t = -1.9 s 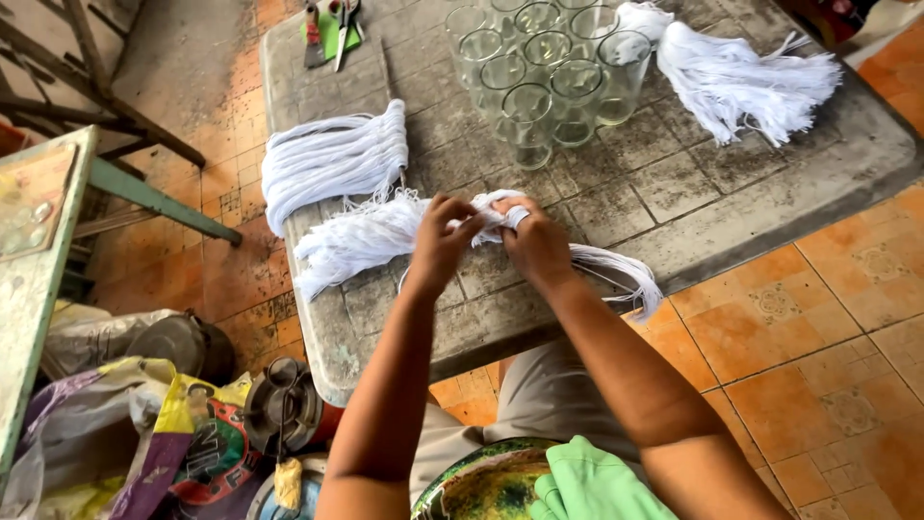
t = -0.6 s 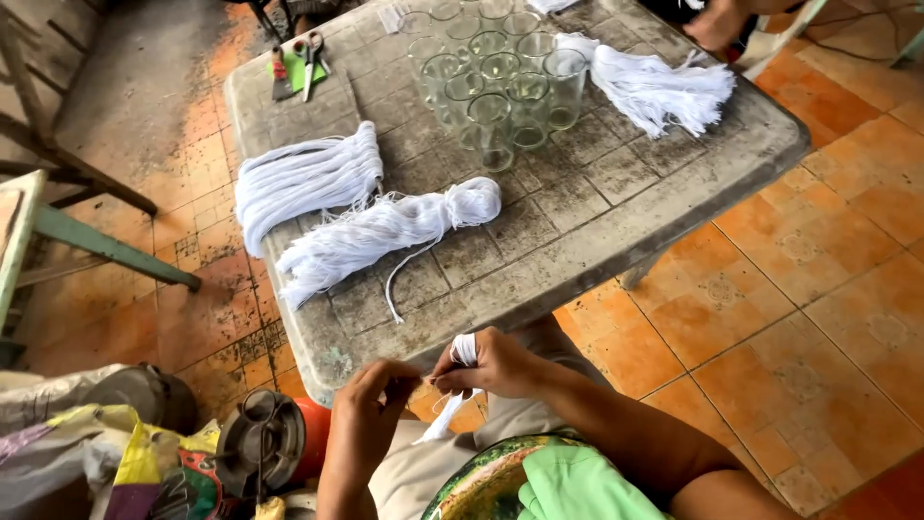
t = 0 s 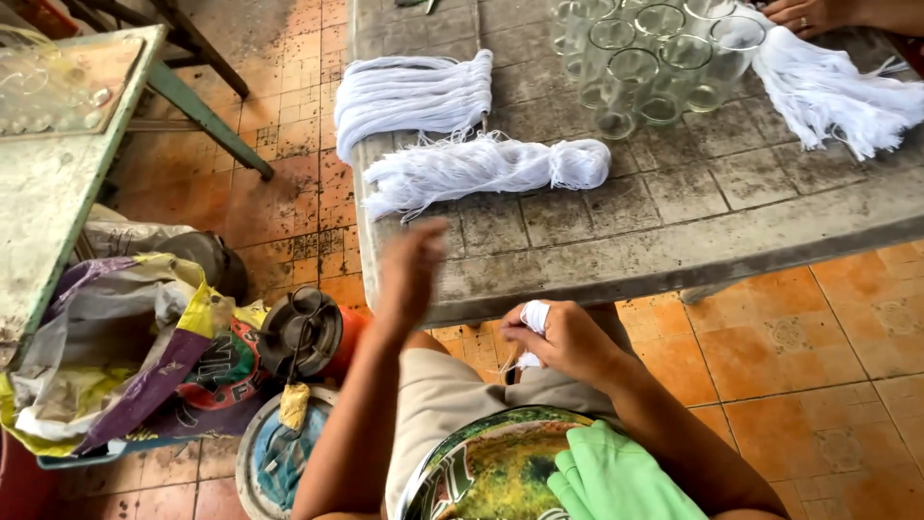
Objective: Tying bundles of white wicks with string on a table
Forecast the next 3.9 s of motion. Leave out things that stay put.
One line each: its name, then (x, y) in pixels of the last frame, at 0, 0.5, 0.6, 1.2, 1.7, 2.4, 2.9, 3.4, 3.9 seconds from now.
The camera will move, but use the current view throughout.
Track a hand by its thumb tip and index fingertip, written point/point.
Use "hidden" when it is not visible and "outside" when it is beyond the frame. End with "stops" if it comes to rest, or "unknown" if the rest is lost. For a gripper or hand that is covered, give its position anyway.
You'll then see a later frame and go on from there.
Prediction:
small folded bunch of white wicks: (534, 324) (645, 283) (653, 286) (662, 274) (658, 277) (656, 279) (702, 270) (566, 256) (543, 304)
single white wick string: (514, 232) (525, 240) (524, 242) (545, 236) (542, 236) (539, 237) (563, 237) (473, 255) (509, 294)
left hand: (440, 252)/(445, 231) (418, 253)/(416, 258) (391, 245)/(384, 248) (406, 237)/(405, 233) (422, 236)/(418, 237) (403, 255)/(404, 263) (418, 262)/(408, 220) (517, 238)/(520, 210) (518, 269)/(515, 269)
right hand: (505, 333)/(506, 329) (629, 213)/(631, 217) (637, 213)/(639, 215) (684, 199)/(685, 198) (676, 199)/(676, 199) (662, 201)/(665, 204) (720, 209)/(721, 207) (534, 250)/(543, 252) (525, 266)/(524, 263)

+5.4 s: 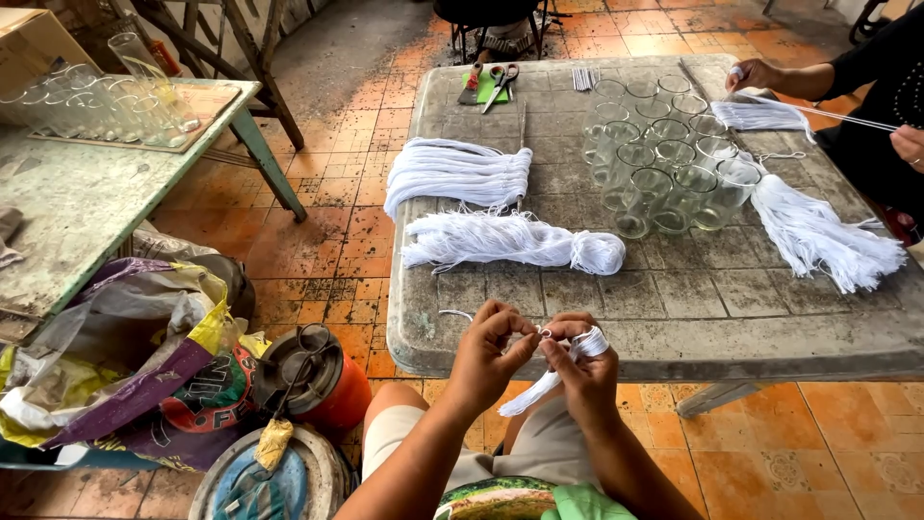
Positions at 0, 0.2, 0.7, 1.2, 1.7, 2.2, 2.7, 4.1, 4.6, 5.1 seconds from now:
small folded bunch of white wicks: (554, 377) (558, 381) (555, 365) (559, 368) (561, 372) (555, 377) (553, 358) (724, 350) (692, 336) (684, 321)
single white wick string: (505, 332) (505, 332) (528, 337) (549, 346) (554, 353) (552, 360) (457, 317) hidden hidden hidden
left hand: (539, 337)/(534, 334) (536, 339)/(531, 341) (536, 340)/(533, 340) (540, 346)/(543, 342) (544, 351)/(538, 357) (544, 355)/(542, 358) (537, 339)/(537, 342) (563, 336)/(567, 327) (606, 270)/(604, 269) (607, 271)/(606, 261)
right hand: (547, 338)/(549, 337) (547, 337)/(548, 343) (569, 336)/(562, 345) (586, 345)/(583, 352) (590, 356)/(583, 359) (569, 370)/(569, 378) (526, 373)/(521, 362) (642, 254)/(644, 252) (630, 270)/(632, 260) (604, 273)/(605, 245)

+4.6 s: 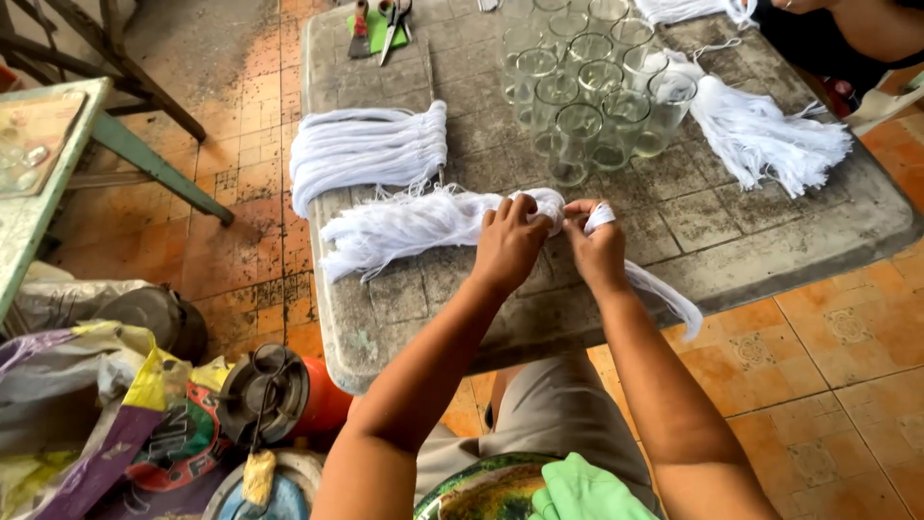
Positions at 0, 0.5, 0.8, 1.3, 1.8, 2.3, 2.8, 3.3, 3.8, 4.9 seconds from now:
small folded bunch of white wicks: (645, 280) (634, 271) (633, 270) (627, 268) (624, 268) (634, 278) (634, 279) (586, 243) hidden (599, 318)
single white wick string: hidden hidden hidden hidden hidden (535, 211) (534, 208) (547, 245) (704, 290) (500, 284)
left hand: (544, 229)/(541, 229) (544, 232)/(541, 221) (540, 224)/(536, 218) (539, 224)/(535, 214) (537, 221)/(536, 211) (539, 220)/(535, 205) (530, 215)/(527, 200) (526, 203)/(527, 183) (534, 202)/(531, 181) (416, 367)/(436, 352)
right hand: (569, 221)/(570, 210) (542, 233)/(537, 201) (547, 220)/(545, 212) (545, 219)/(543, 213) (544, 219)/(547, 212) (544, 222)/(538, 211) (546, 212)/(544, 214) (564, 246)/(560, 255) (791, 322)/(790, 329) (609, 235)/(599, 242)

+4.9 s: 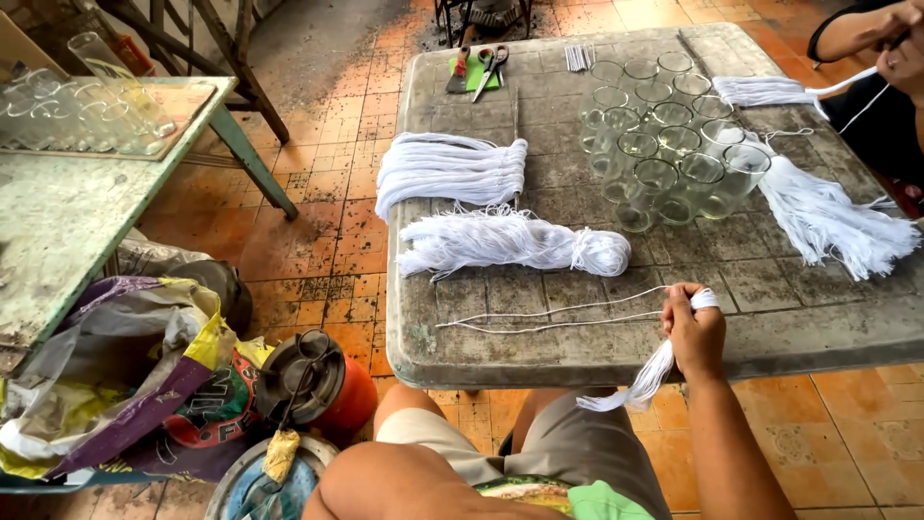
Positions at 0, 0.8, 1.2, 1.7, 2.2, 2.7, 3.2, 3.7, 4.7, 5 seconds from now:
small folded bunch of white wicks: (657, 365) (660, 367) (660, 365) (667, 367) (668, 367) (668, 367) (666, 368) (666, 369) (698, 361) (697, 364)
single white wick string: (563, 316) (558, 318) (566, 316) (579, 322) (573, 322) (572, 323) (570, 325) (569, 325) (600, 318) (598, 318)
left hand: (536, 347)/(553, 339) (555, 454)/(567, 450) (518, 323)/(522, 303) (514, 346)/(513, 324) (455, 346)/(452, 322) (453, 347)/(453, 324) (453, 346)/(452, 324) (453, 347)/(452, 324) (454, 328)/(449, 325) (479, 321)/(474, 319)
right hand: (678, 288)/(667, 293) (675, 286)/(666, 294) (677, 287)/(666, 292) (701, 287)/(692, 290) (705, 288)/(697, 290) (702, 291)/(694, 293) (700, 291)/(691, 293) (700, 291)/(691, 293) (726, 282)/(721, 288) (727, 284)/(723, 290)

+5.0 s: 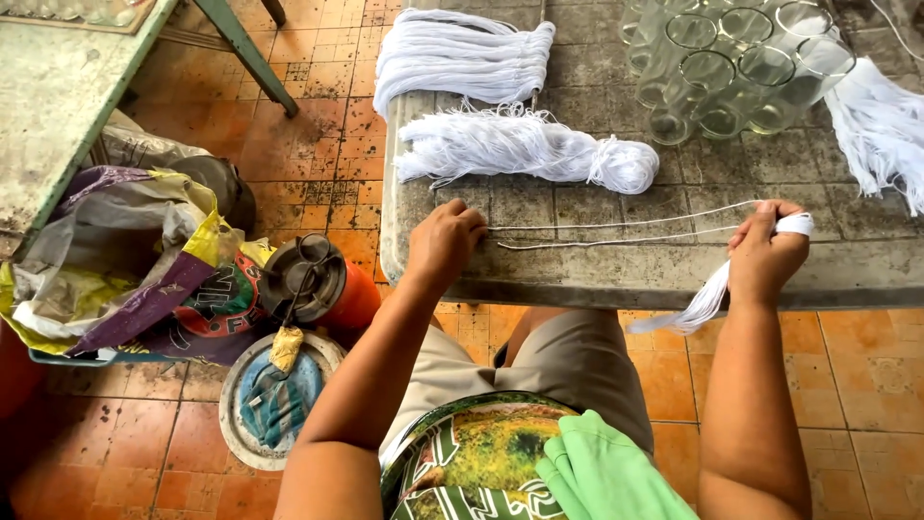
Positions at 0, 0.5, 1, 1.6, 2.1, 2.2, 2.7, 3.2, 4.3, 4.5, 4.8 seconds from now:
small folded bunch of white wicks: (713, 287) (715, 286) (803, 312) (770, 240) (562, 307) (562, 308) (543, 318) (598, 274) (569, 303) (543, 323) (557, 307)
single white wick string: (614, 233) (627, 230) (664, 239) (605, 267) (545, 293) (545, 294) (559, 270) (556, 252) (573, 274) (558, 273) (540, 271)
left hand: (482, 228)/(477, 226) (506, 237)/(496, 238) (511, 241)/(510, 204) (564, 215)/(563, 191) (558, 255)/(552, 250) (556, 254)/(551, 251) (556, 278)/(557, 275) (545, 253)/(546, 257) (561, 264)/(559, 261) (548, 255)/(548, 253) (560, 269)/(564, 268)
right hand: (768, 202)/(762, 209) (770, 203)/(763, 208) (871, 244)/(857, 245) (698, 232)/(716, 228) (565, 251)/(567, 252) (563, 254)/(567, 253) (558, 258)/(548, 266) (565, 261)/(563, 260) (610, 281)/(594, 302) (541, 314)/(549, 308) (536, 346)/(521, 299)

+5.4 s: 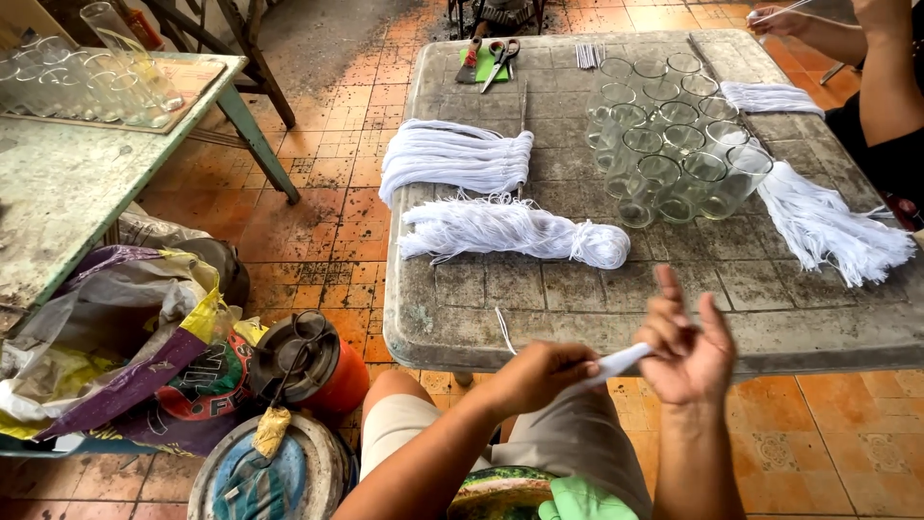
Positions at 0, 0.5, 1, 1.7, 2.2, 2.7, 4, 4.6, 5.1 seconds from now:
small folded bunch of white wicks: (618, 361) (726, 354) (686, 329) (677, 323) (638, 366) (535, 388) (669, 346) stops
single white wick string: hidden hidden hidden (497, 268) (324, 375) hidden (575, 297) stops
left hand: (595, 369)/(602, 365) (573, 260)/(578, 251) (590, 269)/(597, 259) (415, 302)/(414, 303) (436, 362)/(441, 362) (497, 371)/(506, 344) (432, 278)/(434, 269) (456, 289)/(452, 288) (469, 305)/(463, 302)
right hand: (717, 295)/(672, 267) (669, 257)/(678, 241) (613, 276)/(616, 255) (589, 278)/(592, 252) (577, 322)/(560, 300) (502, 392)/(501, 395) (691, 274)/(687, 278) stops

